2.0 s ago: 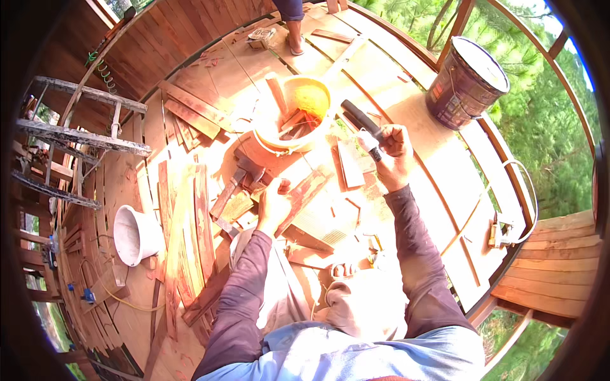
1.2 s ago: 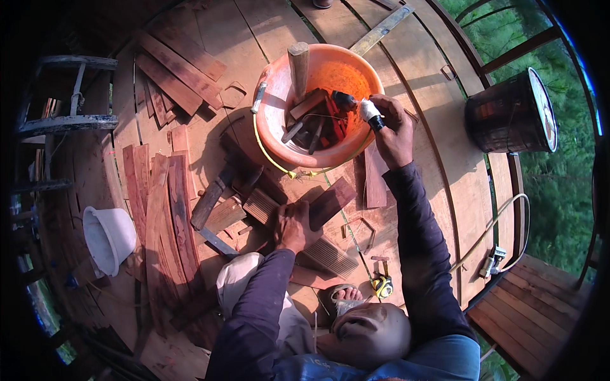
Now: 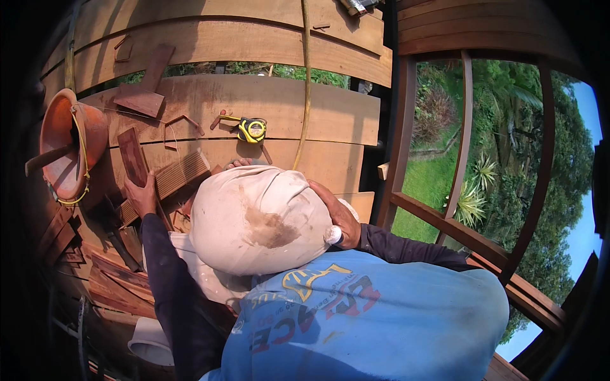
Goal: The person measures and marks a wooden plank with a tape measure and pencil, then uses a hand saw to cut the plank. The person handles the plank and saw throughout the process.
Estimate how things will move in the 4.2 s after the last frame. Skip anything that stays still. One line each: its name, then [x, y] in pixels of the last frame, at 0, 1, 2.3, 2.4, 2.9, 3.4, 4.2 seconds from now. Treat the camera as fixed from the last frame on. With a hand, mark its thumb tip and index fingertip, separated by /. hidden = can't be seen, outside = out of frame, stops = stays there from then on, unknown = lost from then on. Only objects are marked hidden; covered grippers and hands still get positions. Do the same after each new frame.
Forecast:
dark reddish wooden plank: [152, 210] [150, 211] [159, 229] [159, 229] [180, 249] [189, 265] [189, 276]
left hand: [150, 173]/[127, 175] [146, 175]/[126, 174] [131, 226]/[122, 225] [138, 246]/[129, 247] [199, 259]/[181, 263] [201, 263]/[183, 268] [207, 286]/[189, 291]
right hand: [325, 233]/[309, 183] [324, 190]/[317, 194] [263, 145]/[266, 142] [261, 141]/[257, 137] [172, 185]/[169, 176] [172, 211]/[148, 228] [177, 235]/[155, 241]

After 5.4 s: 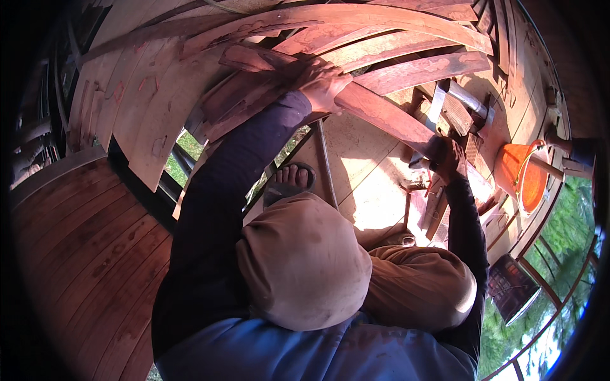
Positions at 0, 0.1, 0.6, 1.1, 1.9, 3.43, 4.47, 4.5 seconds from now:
dark reddish wooden plank: [362, 103] [364, 102] [370, 98] [370, 99] [379, 108] [454, 165] stops
yellow tape measure: [414, 266] [414, 266] [414, 266] [414, 266] [414, 266] [414, 266] [442, 270] [446, 269]
left hand: [338, 109]/[349, 77] [339, 112]/[350, 78] [345, 113]/[361, 82] [346, 111]/[364, 76] [356, 119]/[372, 84] [409, 132]/[429, 115] [435, 166]/[461, 147] [435, 166]/[460, 147]
right hand: [423, 166]/[434, 140] [424, 167]/[434, 139] [432, 163]/[444, 138] [430, 160]/[444, 138] [428, 163]/[445, 135] [441, 200]/[468, 192] [433, 262]/[445, 267] [439, 262]/[450, 268]

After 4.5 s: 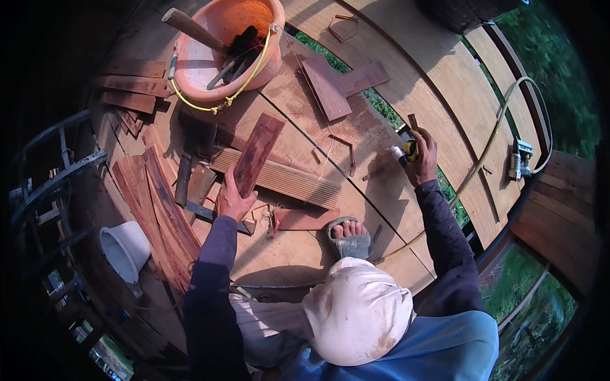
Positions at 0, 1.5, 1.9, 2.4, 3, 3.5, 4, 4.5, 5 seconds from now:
dark reddish wooden plank: [229, 207] [244, 202] [243, 211] [239, 220] [237, 220] [239, 212] [223, 235] stops
yellow tape measure: [409, 146] [433, 109] stops
left hand: [254, 193]/[230, 164] [249, 169]/[220, 164] [251, 168]/[221, 163] [253, 162]/[224, 159] [250, 159]/[221, 156] [250, 155]/[223, 152] [247, 286]/[229, 266] outside outside
right hand: [399, 152]/[412, 133] [317, 87]/[311, 68] [326, 89]/[324, 72] [330, 82]/[332, 59] [322, 87]/[315, 59] [327, 148]/[328, 126] outside/[418, 367] unknown

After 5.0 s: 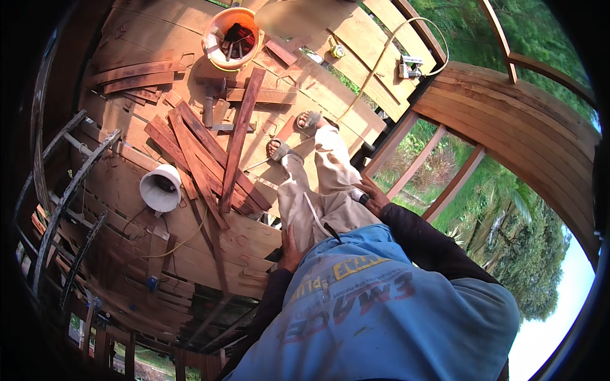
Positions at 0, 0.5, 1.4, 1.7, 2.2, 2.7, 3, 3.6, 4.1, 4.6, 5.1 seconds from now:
left hand: [312, 244]/[292, 223] [289, 231]/[274, 221] [303, 181]/[292, 180] [340, 145]/[307, 133] [348, 105]/[331, 96] [301, 70]/[294, 65] [292, 47]/[293, 45] [291, 4]/[290, 9] outside outside outside
right hand: [356, 200]/[352, 187] [353, 196]/[357, 198] [386, 167]/[382, 157] [396, 142]/[389, 133] [401, 119]/[395, 112] [389, 42]/[389, 47] outside outside unknown

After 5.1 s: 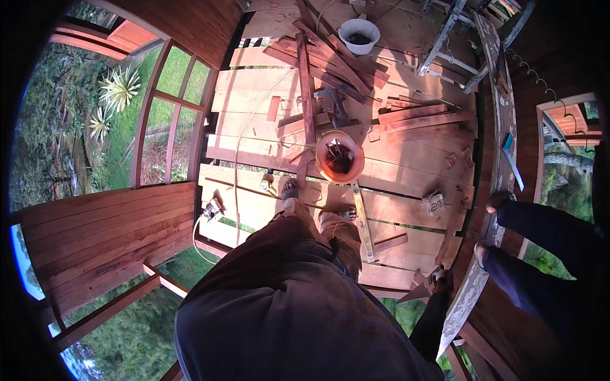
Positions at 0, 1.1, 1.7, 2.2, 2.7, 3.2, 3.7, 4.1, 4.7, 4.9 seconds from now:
hand saw with black handle: [437, 280] [353, 215] [339, 217] [349, 219] [352, 216] [353, 214] [351, 209] [342, 195] [311, 195] [298, 178]
left hand: [309, 230]/[308, 225] [269, 211]/[270, 208] [255, 245]/[258, 235] [260, 212]/[256, 216] [308, 179]/[303, 178] [312, 181]/[307, 180] [268, 207]/[266, 206] [232, 215]/[233, 213] [216, 211]/[217, 210] [212, 203]/[214, 205]
right hand: [442, 272]/[443, 269] [358, 220]/[362, 211] [344, 229]/[349, 217] [349, 234]/[350, 229] [366, 206]/[368, 202] [367, 203]/[369, 201] [351, 223]/[354, 221] [339, 210]/[344, 209] [305, 189]/[312, 189] [297, 177]/[304, 178]

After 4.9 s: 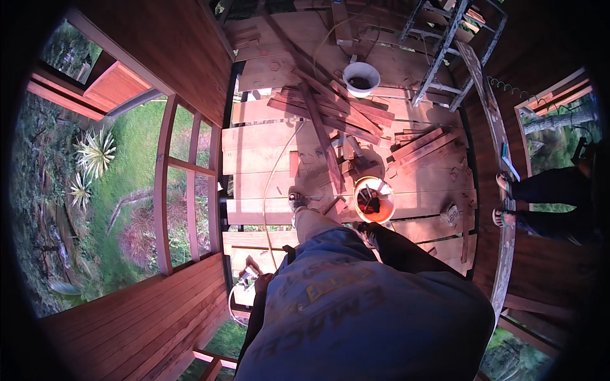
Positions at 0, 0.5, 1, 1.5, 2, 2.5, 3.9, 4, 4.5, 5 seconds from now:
hand saw with black handle: [362, 230] [320, 168] [318, 165] [299, 176] [272, 206] [308, 216] [326, 198] stops
left hand: [273, 274]/[272, 275] [219, 206]/[220, 207] [220, 168]/[219, 171] [232, 122]/[228, 124] [257, 112]/[257, 110] [293, 107]/[293, 105] [331, 127]/[341, 121] [336, 102]/[340, 95] [315, 84]/[315, 79] [296, 82]/[295, 78]
right hand: [359, 228]/[361, 227] [325, 169]/[330, 183] [316, 177]/[314, 188] [293, 205]/[284, 206] [273, 213]/[264, 219] [289, 207]/[288, 220] [331, 198]/[335, 202] [333, 192]/[339, 196] [325, 167]/[331, 169] [322, 160]/[327, 160]

